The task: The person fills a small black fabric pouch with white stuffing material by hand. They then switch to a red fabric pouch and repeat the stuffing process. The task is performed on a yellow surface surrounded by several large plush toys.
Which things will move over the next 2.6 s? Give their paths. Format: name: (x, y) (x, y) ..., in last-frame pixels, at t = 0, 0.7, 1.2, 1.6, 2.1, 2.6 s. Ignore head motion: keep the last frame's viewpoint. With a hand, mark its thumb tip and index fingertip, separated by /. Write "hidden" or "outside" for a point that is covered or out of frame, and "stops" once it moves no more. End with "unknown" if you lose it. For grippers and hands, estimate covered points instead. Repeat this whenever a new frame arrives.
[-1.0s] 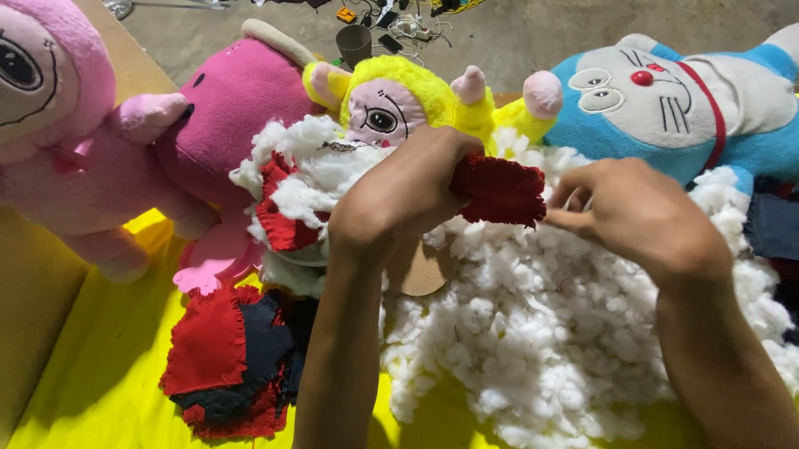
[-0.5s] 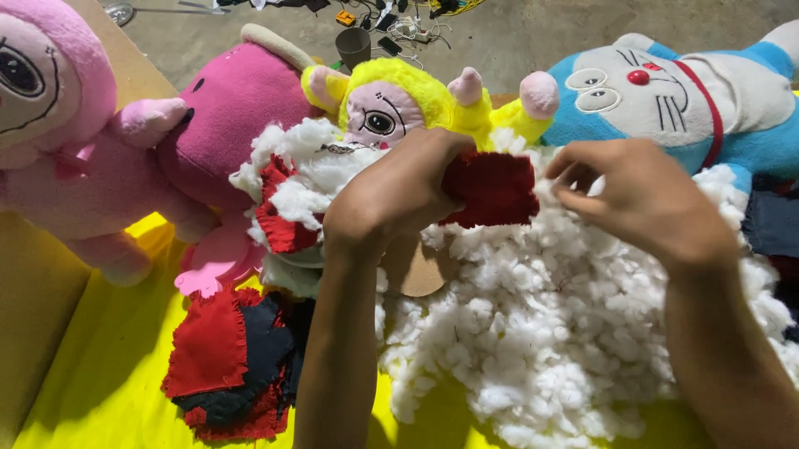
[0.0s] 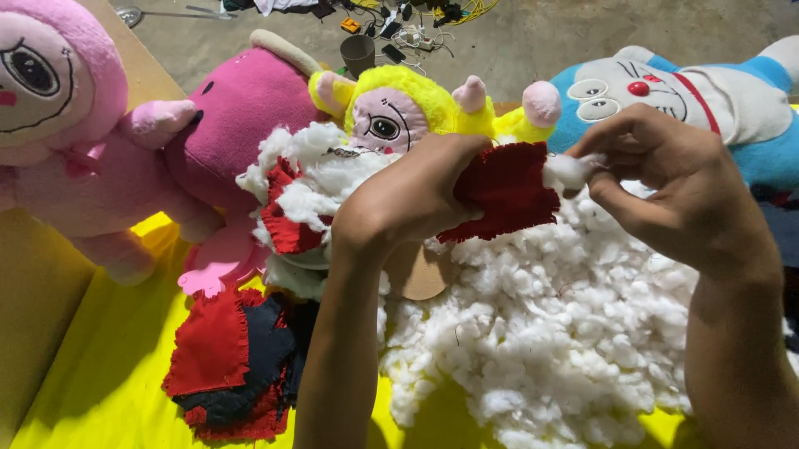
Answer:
red fabric pouch: (504, 191) (515, 183) (522, 187) (526, 177) (529, 182) (528, 207)
tuft of white stuffing: (572, 171) (600, 170) (623, 170) (611, 162) (598, 152) (591, 170)
left hand: (468, 219)/(481, 176) (482, 212)/(500, 154) (492, 210)/(511, 161) (485, 206)/(510, 144) (485, 209)/(512, 145) (542, 198)/(522, 210)
right hand: (593, 190)/(582, 156) (593, 180)/(560, 163) (564, 209)/(586, 178) (678, 125)/(647, 173) (605, 176)/(614, 144) (587, 202)/(580, 170)

